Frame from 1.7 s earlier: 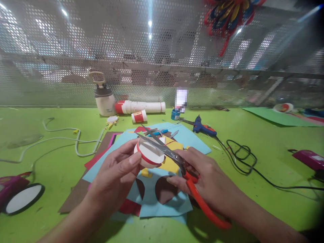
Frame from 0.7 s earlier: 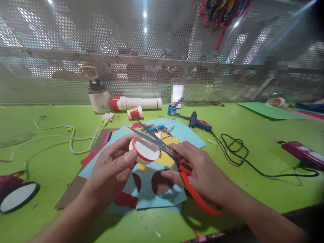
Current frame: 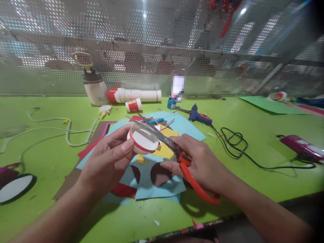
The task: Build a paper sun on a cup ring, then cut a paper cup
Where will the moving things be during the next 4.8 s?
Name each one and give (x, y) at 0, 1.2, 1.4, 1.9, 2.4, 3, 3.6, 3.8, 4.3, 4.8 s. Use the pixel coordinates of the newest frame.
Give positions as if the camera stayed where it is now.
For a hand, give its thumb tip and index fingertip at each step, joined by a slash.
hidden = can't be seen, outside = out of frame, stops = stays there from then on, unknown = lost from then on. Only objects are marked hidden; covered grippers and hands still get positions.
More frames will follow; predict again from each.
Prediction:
left hand: (134, 140)/(144, 127) (131, 139)/(144, 126) (131, 139)/(146, 127) (133, 140)/(146, 129) (132, 139)/(147, 126) (132, 139)/(146, 129) (130, 137)/(142, 129) (129, 138)/(144, 129) (129, 135)/(143, 131) (132, 136)/(148, 133)

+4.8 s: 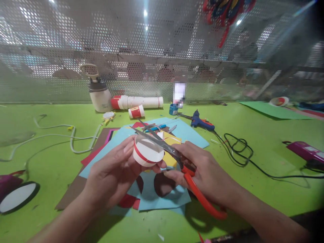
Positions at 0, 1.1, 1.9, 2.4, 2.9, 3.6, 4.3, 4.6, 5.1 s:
left hand: (136, 144)/(152, 141) (133, 143)/(154, 143) (135, 144)/(156, 148) (133, 144)/(154, 148) (135, 143)/(155, 149) (134, 143)/(157, 147) (136, 142)/(154, 147) (133, 143)/(154, 150) (140, 144)/(159, 154)
right hand: (166, 174)/(168, 151) (167, 176)/(169, 154) (167, 177)/(168, 151) (166, 177)/(168, 154) (166, 176)/(168, 155) (167, 178)/(168, 154) (167, 176)/(169, 157) stops

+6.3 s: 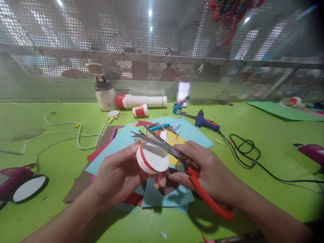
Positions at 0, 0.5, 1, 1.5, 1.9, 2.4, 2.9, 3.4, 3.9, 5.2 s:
white paper cup base with red stripe: (152, 157) (151, 156) (149, 157) (150, 145) (153, 142) (154, 144) (154, 148) (153, 148) (151, 148) (150, 149)
large orange-handled scissors: (187, 168) (187, 168) (186, 168) (180, 159) (182, 158) (183, 161) (185, 163) stops
left hand: (143, 143)/(165, 152) (144, 141)/(164, 153) (144, 142)/(161, 157) (149, 141)/(158, 140) (147, 139)/(153, 130) (151, 140)/(158, 135) (147, 142)/(156, 136) (144, 141)/(156, 134) (143, 140)/(153, 138) (142, 136)/(154, 141)
right hand: (170, 176)/(171, 155) (171, 175)/(172, 157) (172, 174)/(172, 159) (167, 166)/(171, 155) (170, 161)/(173, 153) (169, 165)/(172, 150) (170, 169)/(173, 153) stops

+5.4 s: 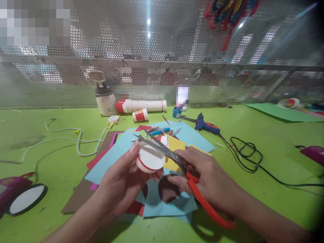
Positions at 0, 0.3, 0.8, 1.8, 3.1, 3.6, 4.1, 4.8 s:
white paper cup base with red stripe: (150, 157) (149, 157) (154, 147) (153, 151) (151, 151) (153, 154) (151, 152) (152, 156)
left hand: (141, 144)/(153, 151) (139, 142)/(153, 147) (148, 148)/(160, 142) (142, 148)/(154, 141) (138, 149)/(154, 140) (141, 150)/(156, 143) (139, 148)/(152, 144) (139, 147)/(158, 148)

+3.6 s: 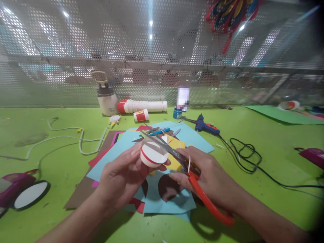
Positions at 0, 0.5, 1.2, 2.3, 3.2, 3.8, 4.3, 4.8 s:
left hand: (142, 148)/(157, 141) (140, 146)/(153, 143) (141, 146)/(158, 147) (140, 143)/(158, 149) (141, 144)/(156, 149) (142, 144)/(159, 150) (141, 143)/(158, 152) (142, 143)/(158, 156)

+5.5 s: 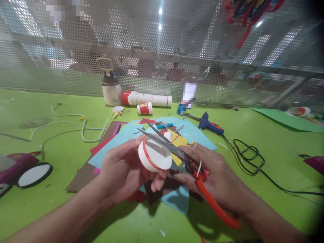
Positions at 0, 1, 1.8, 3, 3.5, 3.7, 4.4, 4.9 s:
white paper cup base with red stripe: (155, 153) (154, 156) (152, 159) (151, 158) (149, 160) (149, 160) (148, 158) (150, 155)
large orange-handled scissors: (193, 172) (193, 173) (196, 175) (197, 176) (198, 177) (198, 177) (197, 176) (208, 146)
left hand: (148, 138)/(162, 156) (148, 138)/(162, 161) (145, 138)/(162, 166) (145, 139)/(163, 160) (142, 140)/(163, 166) (141, 141)/(164, 170) (142, 138)/(162, 168) (144, 137)/(165, 154)
right hand: (176, 174)/(175, 153) (176, 180)/(174, 155) (178, 181)/(175, 161) (177, 181)/(172, 155) (177, 183)/(171, 152) (177, 182)/(174, 162) (178, 179)/(176, 161) (194, 143)/(189, 141)

